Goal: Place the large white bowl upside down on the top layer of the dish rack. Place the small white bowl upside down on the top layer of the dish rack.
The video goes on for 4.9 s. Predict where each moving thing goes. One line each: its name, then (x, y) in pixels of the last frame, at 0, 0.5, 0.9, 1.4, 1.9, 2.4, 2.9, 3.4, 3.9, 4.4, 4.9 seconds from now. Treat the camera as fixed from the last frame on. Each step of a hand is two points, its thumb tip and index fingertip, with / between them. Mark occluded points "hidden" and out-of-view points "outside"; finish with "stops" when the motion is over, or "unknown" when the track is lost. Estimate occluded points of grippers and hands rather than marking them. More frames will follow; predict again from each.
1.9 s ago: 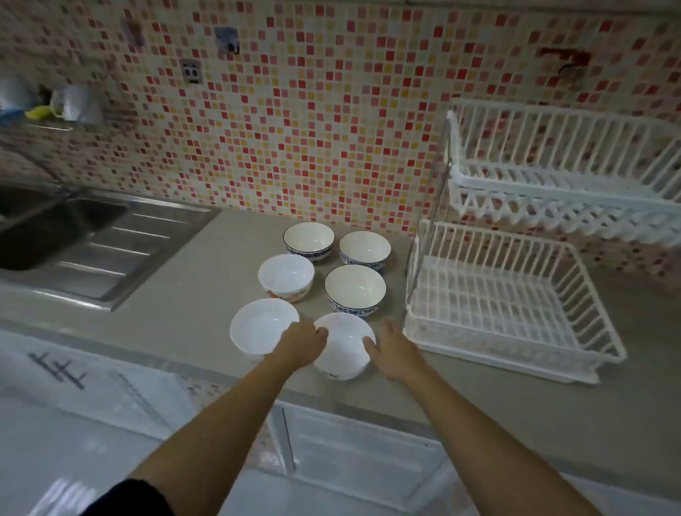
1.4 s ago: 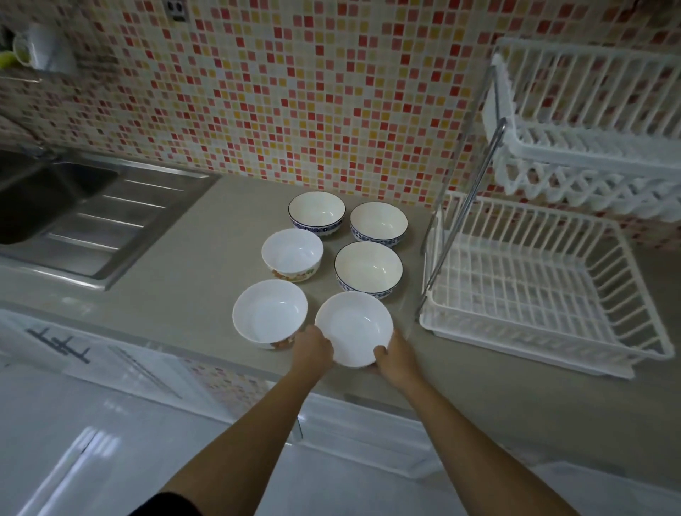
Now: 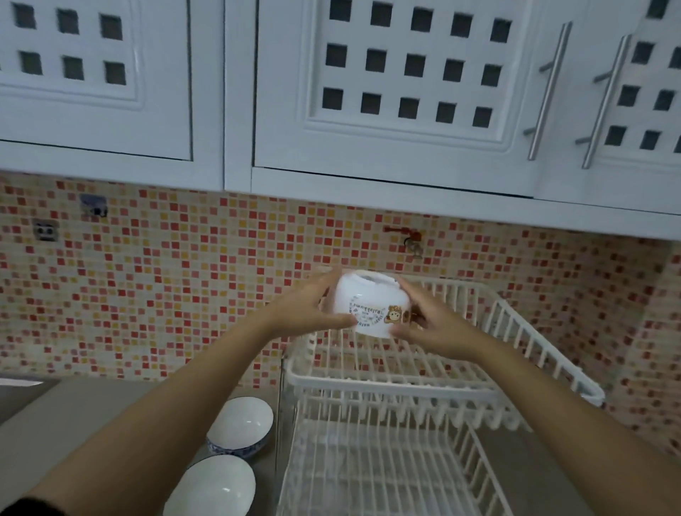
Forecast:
large white bowl with bear and lettering: (372, 304) (372, 320) (370, 330) (354, 339) stops
small white bowl with cartoon print: outside outside outside outside outside outside (68, 311) (345, 272) (373, 311) (368, 324) (358, 323)
left hand: (365, 318)/(353, 266) (365, 343)/(346, 299) (360, 352)/(346, 309) (259, 279)/(251, 263) (11, 502)/outside outside (106, 302)/(111, 286) (341, 279)/(337, 244) (367, 322)/(363, 289) (359, 321)/(354, 287) (194, 281)/(190, 265)
right hand: (382, 324)/(389, 272) (382, 344)/(379, 293) (381, 358)/(379, 298) (270, 290)/(289, 250) outside/(113, 489) outside (187, 309)/(204, 259) (365, 305)/(374, 239) (383, 343)/(383, 291) (371, 344)/(374, 289) (201, 285)/(224, 257)

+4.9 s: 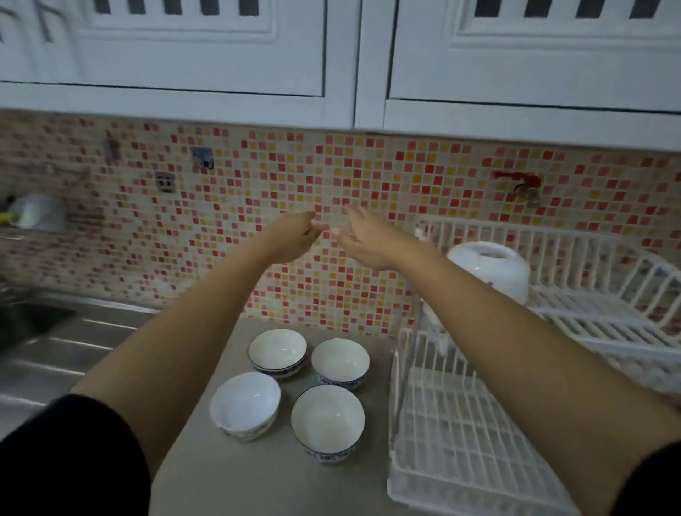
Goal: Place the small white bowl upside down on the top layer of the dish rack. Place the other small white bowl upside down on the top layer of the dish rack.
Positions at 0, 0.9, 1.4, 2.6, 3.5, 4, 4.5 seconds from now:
small white bowl with cartoon print: (246, 404) (246, 400) (257, 251) (510, 258) (505, 276) stops
left hand: (322, 224)/(312, 210) (210, 402)/(209, 401) (212, 250)/(221, 251) (503, 296)/(503, 239) (494, 309)/(502, 253) (437, 237)/(436, 211) (303, 331)/(299, 317)
right hand: (334, 227)/(348, 201) (261, 411)/(279, 394) (270, 270)/(295, 239) (534, 292)/(528, 240) (532, 320)/(520, 256) (469, 263)/(472, 207) (323, 361)/(343, 327)

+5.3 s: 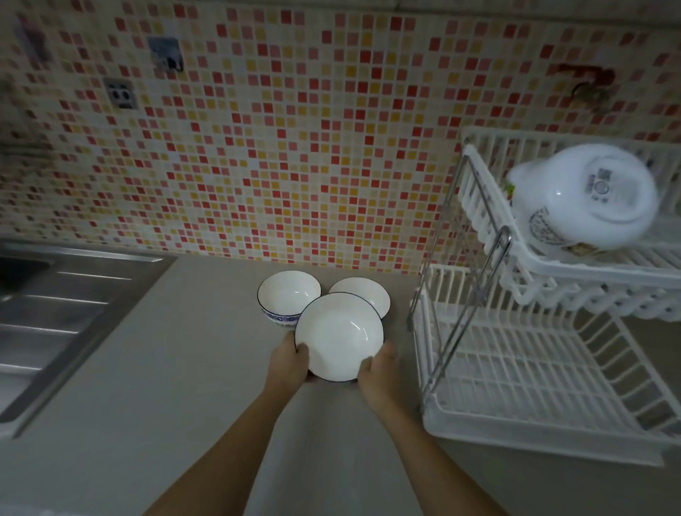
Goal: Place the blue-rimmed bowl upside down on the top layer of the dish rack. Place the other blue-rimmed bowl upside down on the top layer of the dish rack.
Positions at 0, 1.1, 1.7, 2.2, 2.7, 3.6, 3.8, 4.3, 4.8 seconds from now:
blue-rimmed floral bowl: (339, 336) outside outside outside outside outside stops
left hand: (297, 343)/(301, 332) outside outside outside (680, 260)/outside outside (677, 70)/(622, 44) (288, 169)/(270, 165) (326, 302)/(322, 317)
right hand: (368, 354)/(378, 335) outside outside outside outside outside outside (334, 213)/(349, 166) (372, 301)/(393, 290)

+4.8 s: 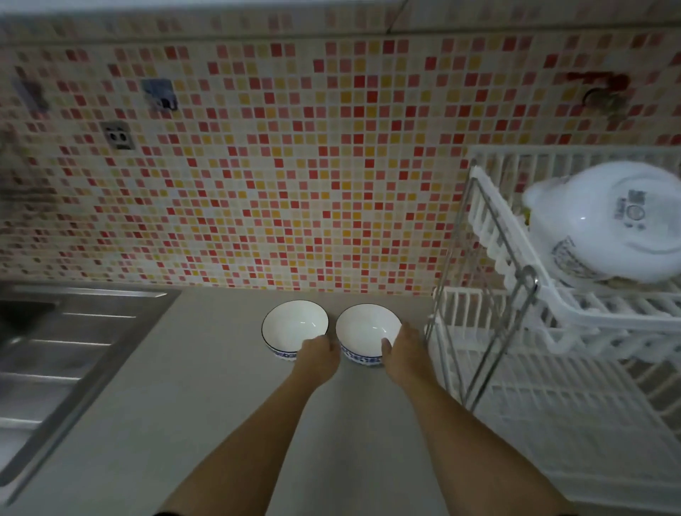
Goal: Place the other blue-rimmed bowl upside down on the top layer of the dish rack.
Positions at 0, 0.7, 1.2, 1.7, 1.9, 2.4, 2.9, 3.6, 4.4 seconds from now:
blue-rimmed floral bowl: (368, 334) (367, 327) (321, 240) (494, 139) outside outside outside outside outside
left hand: (334, 341)/(331, 357) (340, 325)/(331, 332) (268, 237)/(266, 214) (472, 138)/(450, 66) outside outside outside outside (657, 100)/(590, 88)
right hand: (384, 337)/(405, 322) (381, 350)/(391, 325) (353, 266)/(369, 220) (623, 123)/(636, 62) outside outside outside outside outside

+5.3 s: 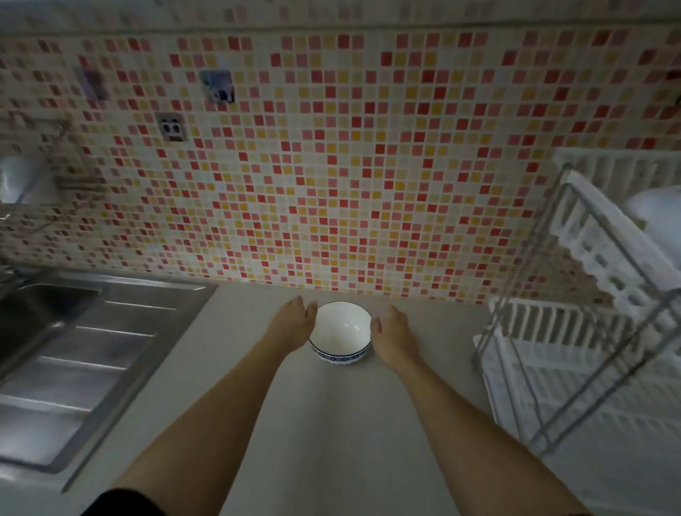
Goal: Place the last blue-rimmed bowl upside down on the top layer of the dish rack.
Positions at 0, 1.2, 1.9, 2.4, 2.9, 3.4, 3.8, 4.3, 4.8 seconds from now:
small white bowl with cartoon print: (660, 226) (660, 226) (660, 226) (660, 226) (660, 226) (660, 226) (660, 226) outside (670, 232)
blue-rimmed bowl with dark patterned band: (342, 332) (397, 203) hidden hidden outside outside outside outside outside
left hand: (313, 302)/(300, 304) (335, 194)/(341, 172) unknown
right hand: (374, 317)/(389, 307) (459, 190)/(438, 180) unknown

